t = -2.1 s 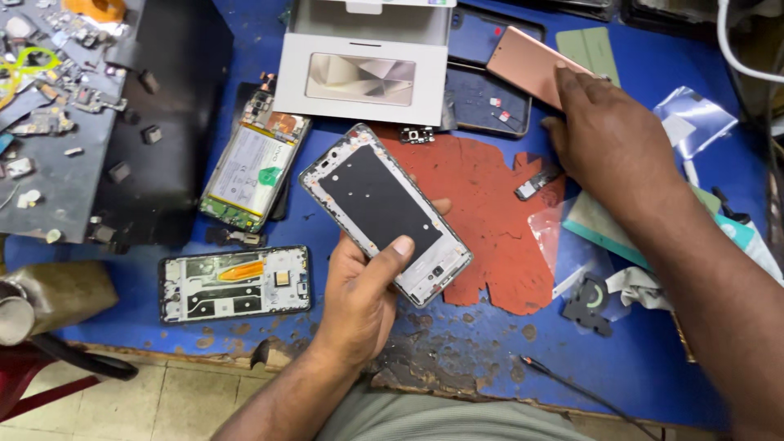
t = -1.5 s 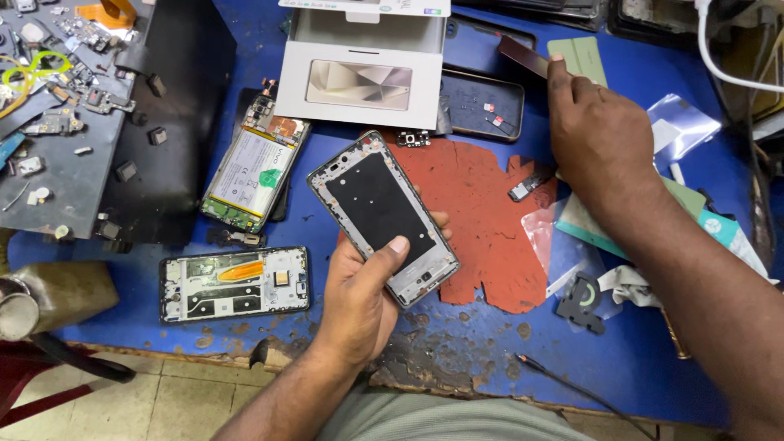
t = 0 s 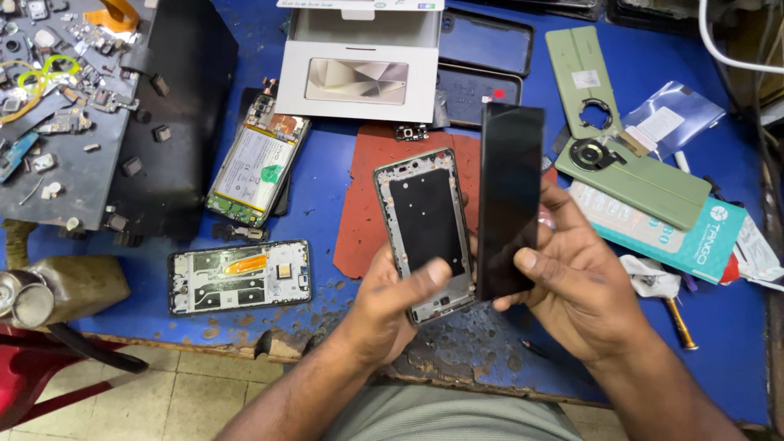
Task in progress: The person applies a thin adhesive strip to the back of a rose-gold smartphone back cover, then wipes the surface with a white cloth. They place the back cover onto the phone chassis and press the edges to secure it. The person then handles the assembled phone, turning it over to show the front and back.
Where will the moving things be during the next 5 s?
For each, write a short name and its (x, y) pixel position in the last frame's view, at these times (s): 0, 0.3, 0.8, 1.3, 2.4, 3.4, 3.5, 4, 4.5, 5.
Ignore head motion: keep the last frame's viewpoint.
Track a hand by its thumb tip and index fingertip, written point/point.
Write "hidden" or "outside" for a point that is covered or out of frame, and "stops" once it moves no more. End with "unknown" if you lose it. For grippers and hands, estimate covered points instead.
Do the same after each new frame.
open phone chassis with green frame: (424, 234) (409, 215) (399, 212) (427, 220) (441, 226) (430, 246) (428, 256) (428, 277) (415, 275) (408, 270)
black phone screen with rose-gold backing: (510, 201) (484, 219) (460, 222) (440, 229) (445, 229) (429, 252) (427, 265) (427, 287) (413, 286) (406, 282)
left hand: (440, 262)/(466, 240) (392, 218)/(448, 200) (395, 223)/(442, 197) (445, 250)/(463, 213) (454, 253)/(482, 224) (416, 245)/(421, 185) (404, 244)/(400, 198) (370, 252)/(367, 224) (341, 255)/(337, 226) (331, 247)/(327, 221)
right hand: (525, 256)/(528, 178) (502, 280)/(517, 206) (484, 285)/(497, 213) (469, 281)/(477, 206) (474, 272)/(488, 210) (488, 298)/(483, 277) (485, 305)/(487, 283) (471, 323)/(476, 293) (465, 330)/(467, 295) (462, 327)/(461, 292)

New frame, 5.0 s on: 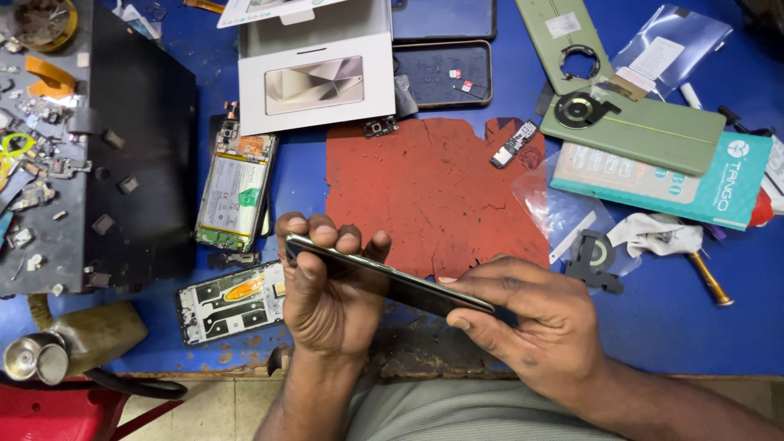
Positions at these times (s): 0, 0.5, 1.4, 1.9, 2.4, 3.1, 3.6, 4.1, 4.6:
open phone chassis with green frame: (390, 271) (382, 266) (466, 251) (462, 266) (482, 286) (455, 291) (409, 251) (396, 253) (396, 263)
black phone screen with rose-gold backing: (390, 283) (382, 277) (456, 275) (458, 286) hidden hidden hidden hidden hidden
left hand: (306, 262)/(299, 236) (303, 261)/(289, 234) (444, 273)/(434, 239) (446, 275)/(435, 241) (456, 294)/(446, 273) (361, 239)/(437, 214) (428, 251)/(445, 205) (421, 254)/(425, 206) (428, 270)/(427, 217)
right hand: (455, 319)/(451, 282) (451, 321)/(448, 282) (490, 272)/(483, 236) (497, 258)/(487, 232) (502, 298)/(500, 263) (490, 361)/(472, 365) (541, 290)/(529, 268) (512, 288)/(503, 274) (502, 296)/(505, 273)

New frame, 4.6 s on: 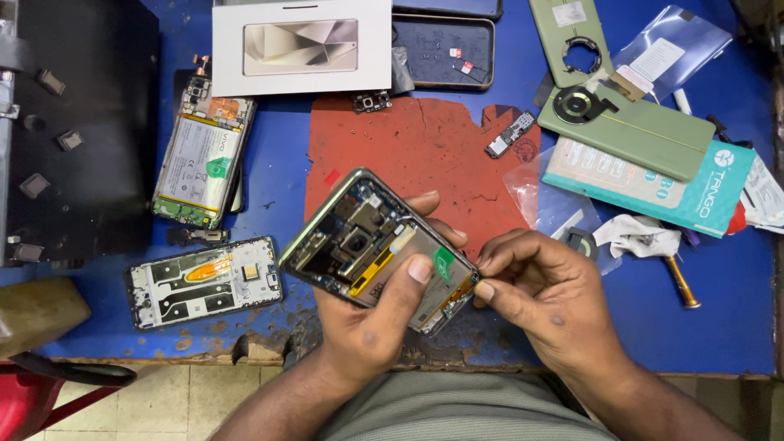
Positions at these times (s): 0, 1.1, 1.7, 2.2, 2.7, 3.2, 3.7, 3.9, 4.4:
open phone chassis with green frame: (382, 254) (391, 304) (381, 292) (387, 305) (387, 302) (390, 309) (383, 236) (379, 237) (374, 248)
left hand: (417, 263)/(419, 206) (447, 302)/(450, 242) (433, 300)/(436, 232) (445, 302)/(449, 239) (443, 301)/(448, 238) (449, 301)/(450, 243) (398, 231)/(410, 179) (401, 232)/(409, 181) (404, 254)/(407, 196)
right hand: (486, 292)/(491, 270) (488, 287)/(488, 269) (490, 286)/(486, 265) (489, 285)/(489, 266) (489, 285)/(489, 266) (486, 284)/(486, 264) (518, 283)/(515, 259) (496, 293)/(493, 274) (489, 301)/(489, 287)

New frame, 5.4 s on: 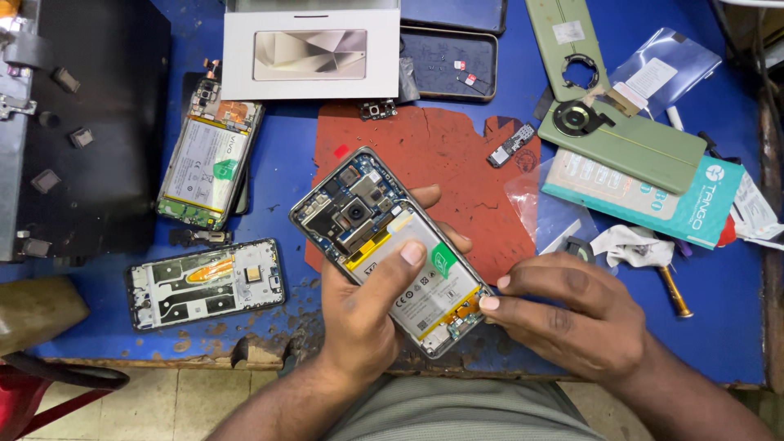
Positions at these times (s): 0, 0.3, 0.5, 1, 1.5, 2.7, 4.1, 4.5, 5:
open phone chassis with green frame: (393, 250) (399, 252) (398, 253) (397, 262) (396, 264) (418, 256) (412, 255) (411, 253) (399, 248)
left hand: (411, 248)/(428, 198) (414, 248)/(434, 198) (416, 250)/(437, 200) (424, 271)/(440, 214) (428, 274)/(441, 218) (428, 238)/(454, 199) (429, 251)/(454, 202) (427, 247)/(452, 203) (423, 251)/(440, 200)
right hand: (491, 311)/(490, 294) (500, 317)/(504, 304) (491, 319)/(498, 300) (511, 331)/(504, 310) (505, 319)/(503, 304) (489, 322)/(495, 307) (498, 321)/(503, 305) (483, 322)/(494, 307) (515, 301)/(506, 279)

